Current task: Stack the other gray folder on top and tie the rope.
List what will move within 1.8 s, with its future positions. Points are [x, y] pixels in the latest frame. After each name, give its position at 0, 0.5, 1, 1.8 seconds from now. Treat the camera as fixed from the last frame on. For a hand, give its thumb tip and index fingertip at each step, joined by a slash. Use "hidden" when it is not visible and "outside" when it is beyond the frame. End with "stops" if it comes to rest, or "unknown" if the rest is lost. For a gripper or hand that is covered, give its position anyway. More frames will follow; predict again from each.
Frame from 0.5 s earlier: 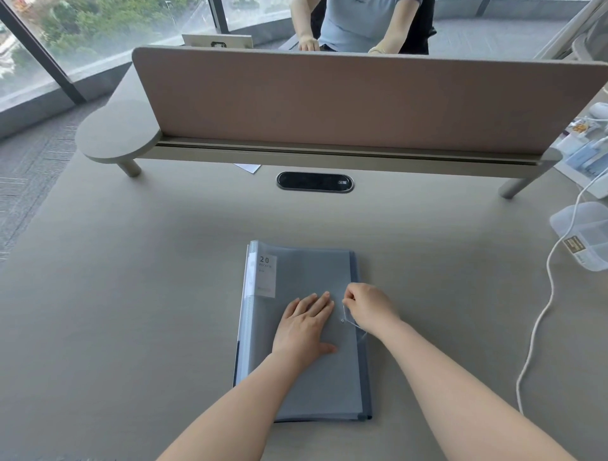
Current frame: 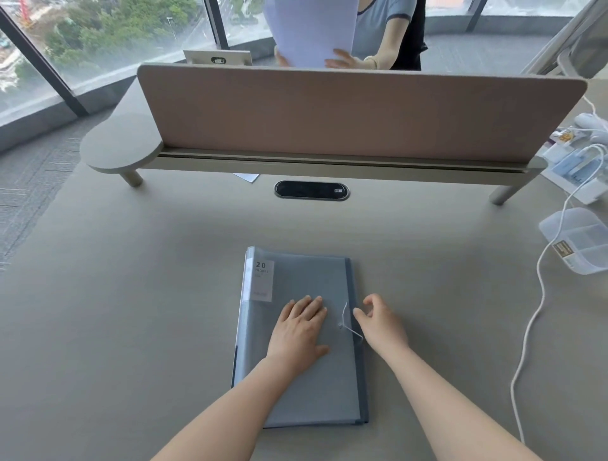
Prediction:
stack of gray folders with string tie: [300, 337] [299, 340] [301, 338] [313, 322]
left hand: [328, 341]/[324, 301] [257, 322]/[247, 317] [261, 328]/[259, 320] [271, 309]/[258, 299]
right hand: [356, 309]/[364, 304] [358, 332]/[360, 328] [362, 346]/[361, 347] [369, 328]/[364, 321]

